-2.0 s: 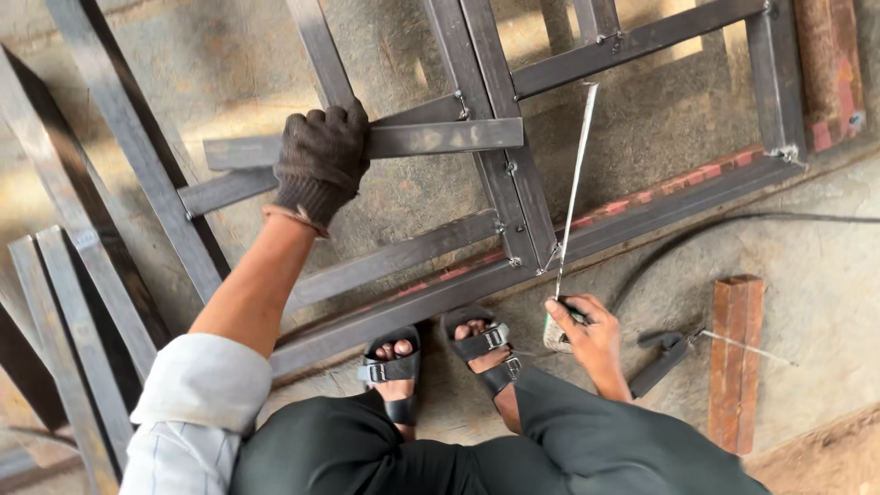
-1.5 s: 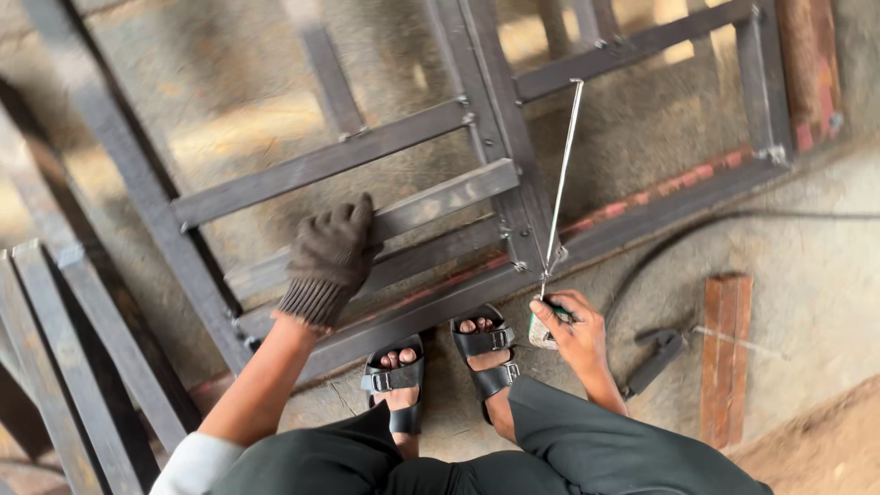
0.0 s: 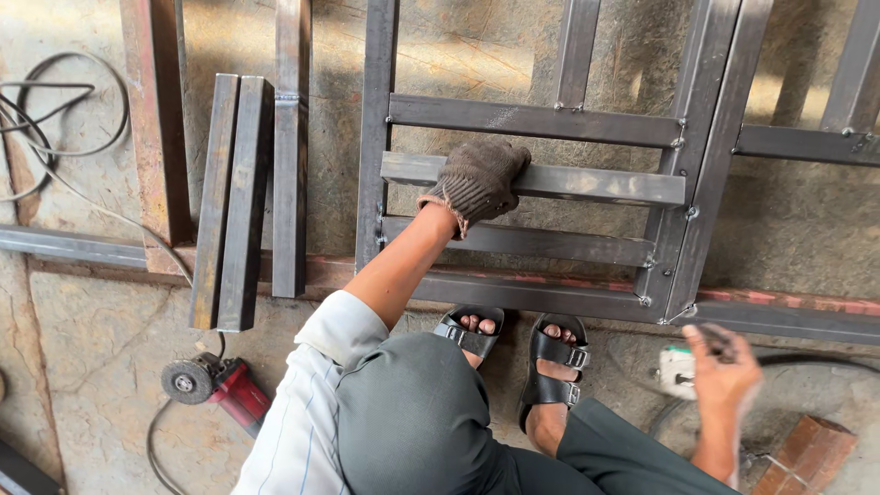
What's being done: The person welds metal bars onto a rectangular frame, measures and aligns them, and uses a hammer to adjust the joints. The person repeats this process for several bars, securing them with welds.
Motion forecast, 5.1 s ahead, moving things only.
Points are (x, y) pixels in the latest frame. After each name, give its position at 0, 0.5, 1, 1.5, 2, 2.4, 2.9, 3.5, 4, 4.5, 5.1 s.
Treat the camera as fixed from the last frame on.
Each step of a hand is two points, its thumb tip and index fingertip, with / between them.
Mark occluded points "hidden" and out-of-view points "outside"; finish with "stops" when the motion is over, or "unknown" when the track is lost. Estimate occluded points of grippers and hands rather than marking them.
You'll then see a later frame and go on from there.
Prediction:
short square steel tube: (533, 179) (508, 185) (498, 188) (492, 194) (479, 185) (486, 187) (493, 188) (532, 177) (498, 181) (486, 183) (484, 190)
white and green tape measure: (678, 371) (619, 398) (624, 390) (630, 381) stops
left hand: (506, 196)/(511, 171) (504, 189)/(506, 178) (495, 205)/(503, 172) (486, 213)/(494, 170) (483, 220)/(478, 171) (468, 216)/(472, 159) (488, 207)/(498, 159) (488, 195)/(490, 155) (486, 206)/(484, 156) (475, 209)/(468, 165) (477, 207)/(462, 173)
right hand: (690, 333)/(706, 332) (629, 363)/(651, 373) (567, 222)/(565, 171) (517, 201)/(520, 163) (521, 204)/(518, 166) (533, 202)/(522, 177) (526, 212)/(527, 177) (558, 201)/(563, 159) (530, 205)/(548, 152) (525, 149)/(581, 68) (553, 130)/(601, 61)

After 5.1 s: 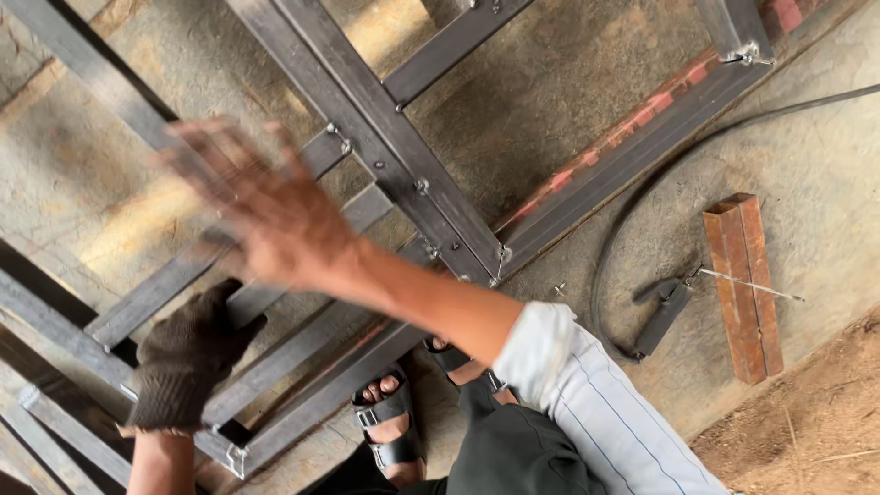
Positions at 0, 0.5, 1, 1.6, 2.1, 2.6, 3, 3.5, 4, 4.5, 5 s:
short square steel tube: (261, 293) (252, 295) (255, 268) (288, 219) (287, 210) (290, 221) (276, 238) (277, 241) (269, 266) (256, 290) (260, 288)
left hand: (261, 319)/(232, 295) (264, 311)/(238, 276) (261, 275)/(196, 247) (273, 238)/(253, 223) (267, 229)/(246, 211) (266, 241)/(250, 228) (223, 260)/(178, 248) (235, 271)/(194, 253) (241, 286)/(211, 259) (225, 293)/(206, 276) (240, 305)/(214, 282)
right hand: (195, 257)/(175, 159) (239, 218)/(240, 124) (288, 147)/(274, 82) (368, 185)/(326, 151) (373, 176)/(340, 146) (375, 184)/(341, 155) (369, 192)/(338, 160) (368, 195)/(337, 164) (370, 218)/(335, 186) (372, 251)/(343, 211) (535, 337)/(548, 293)

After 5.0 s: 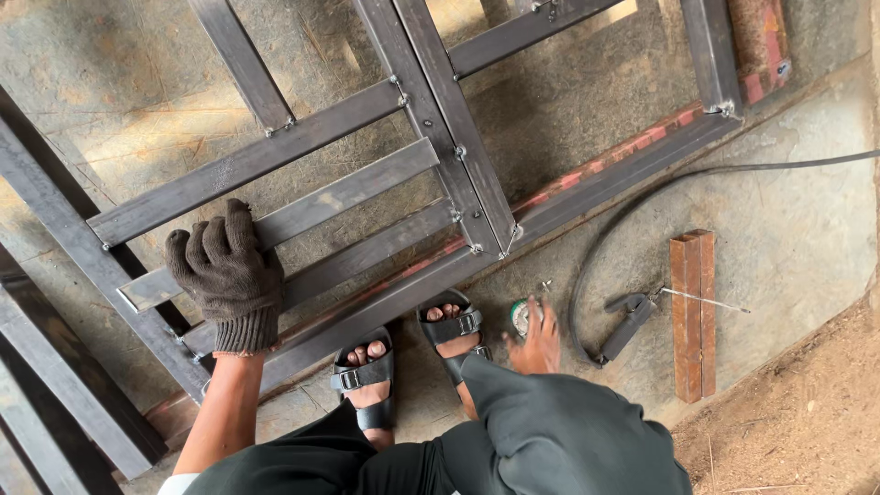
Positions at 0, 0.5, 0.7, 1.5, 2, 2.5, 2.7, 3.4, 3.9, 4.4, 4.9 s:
white and green tape measure: (521, 318) (538, 290) (500, 264) (488, 263) (527, 319) (501, 301) (524, 330) (495, 314) (462, 274) (459, 275) (457, 280)
left hand: (253, 239)/(239, 207) (251, 237)/(238, 203) (250, 231)/(239, 204) (246, 235)/(239, 210) (246, 236)/(238, 203) (244, 222)/(237, 202) (247, 228)/(236, 203) (248, 225)/(236, 203) (241, 233)/(240, 215) (244, 257)/(236, 216) (237, 265)/(235, 224)
right hand: (508, 340)/(528, 298) (567, 274)/(532, 266) (512, 252)/(519, 236) (480, 266)/(494, 240) (525, 329)/(530, 308) (506, 299)/(495, 281) (521, 332)/(514, 310) (496, 306)/(485, 286) (458, 264)/(450, 248) (455, 270)/(448, 253) (452, 271)/(446, 256)

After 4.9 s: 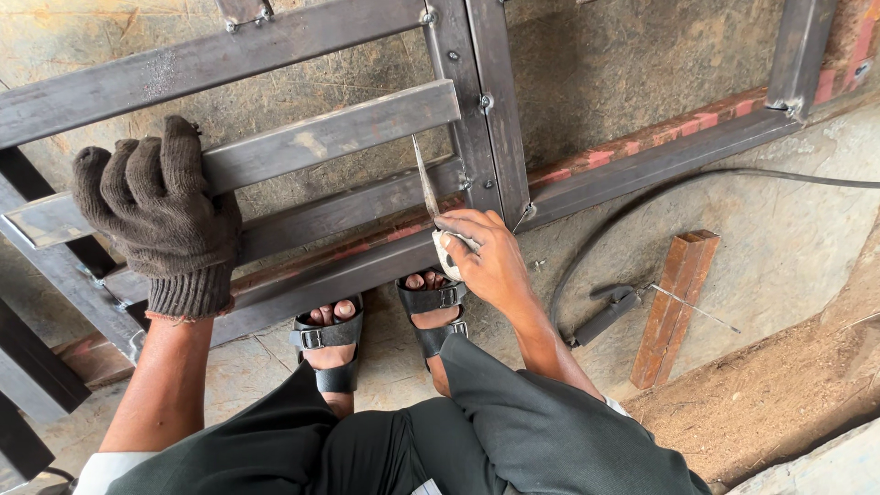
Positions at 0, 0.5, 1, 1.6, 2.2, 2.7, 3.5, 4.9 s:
white and green tape measure: (451, 252) (452, 249) (453, 252) (452, 251) (452, 252) (453, 252) (451, 251) (451, 216)
left hand: (182, 192)/(181, 140) (182, 190)/(181, 141) (183, 191)/(185, 139) (186, 185)/(182, 140) (184, 196)/(183, 147) (183, 195)/(184, 145) (186, 193)/(183, 144) (187, 173)/(184, 134)
right hand: (446, 239)/(441, 219) (445, 238)/(440, 218) (446, 240)/(439, 220) (446, 240)/(439, 219) (446, 241)/(440, 221) (446, 240)/(440, 221) (446, 239)/(438, 219) (445, 197)/(438, 182)

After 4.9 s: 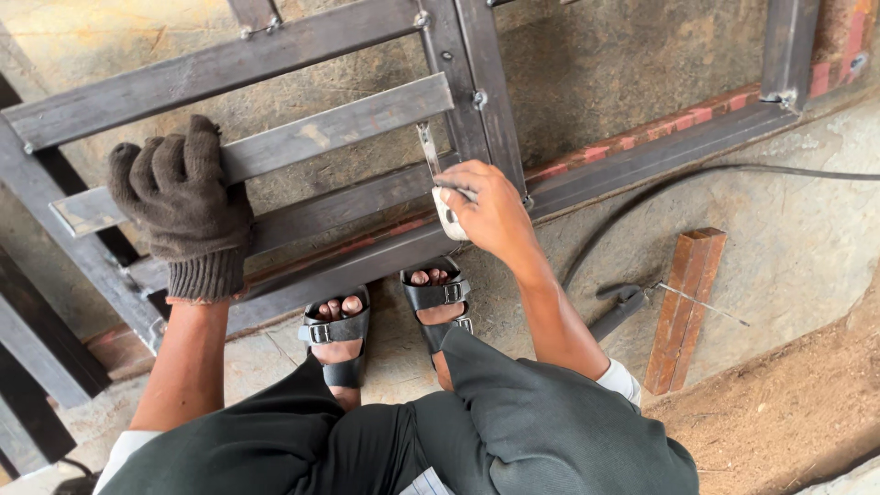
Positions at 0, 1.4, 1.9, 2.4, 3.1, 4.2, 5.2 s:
short square steel tube: (254, 154) (251, 161) (241, 169) (245, 168) (241, 157) (236, 161) (254, 151)
white and green tape measure: (451, 212) (517, 293) (532, 264) stops
wooden-handled hammer: hidden hidden (550, 6) (529, 59) (493, 146) (476, 153) (500, 154)
left hand: (205, 172)/(203, 135) (204, 179)/(206, 152) (193, 194)/(194, 162) (191, 183)/(196, 159) (183, 184)/(189, 152) (183, 189)/(183, 152) (201, 142)/(200, 125)
right hand: (446, 194)/(439, 181) (510, 287)/(525, 265) unknown

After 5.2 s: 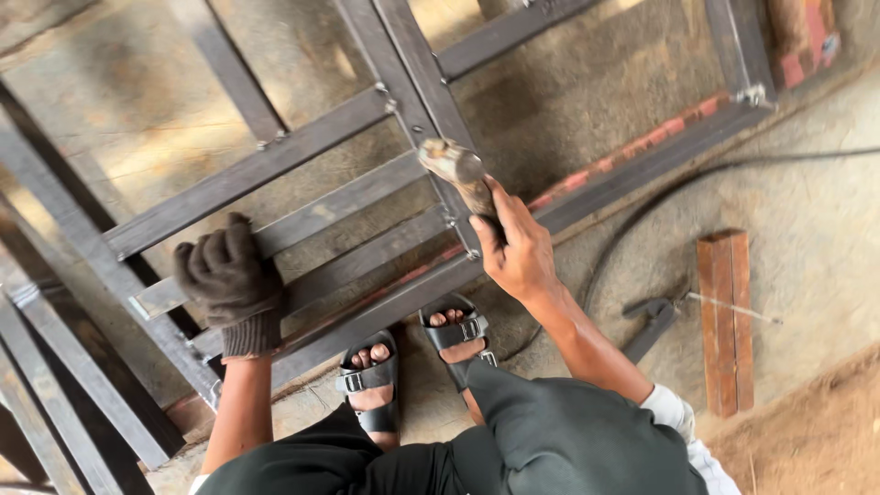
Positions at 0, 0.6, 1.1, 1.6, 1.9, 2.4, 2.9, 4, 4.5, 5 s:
short square steel tube: (282, 232) (311, 191) (310, 197) (307, 190) (288, 193) (319, 176) (316, 186) (292, 223) (289, 223) (304, 214)
wooden-handled hammer: (478, 199) (300, 185) (181, 233) (197, 214) (179, 214) (212, 216) (202, 220) (480, 170) (490, 176) (475, 159)
left hand: (241, 233)/(239, 220) (282, 204)/(267, 186) (309, 192)/(293, 173) (287, 182)/(284, 173) (269, 185)/(270, 177) (307, 175)/(308, 172) (284, 168)/(279, 158) (346, 217)/(320, 203) (342, 212)/(319, 204) (336, 225)/(322, 218)
right hand: (473, 217)/(488, 176) (288, 212)/(277, 167) (177, 272)/(162, 238) (187, 253)/(179, 217) (161, 246)/(172, 207) (197, 260)/(187, 224) (191, 259)/(186, 215) (477, 184)/(490, 171) (483, 188)/(496, 176) (468, 168)/(479, 156)

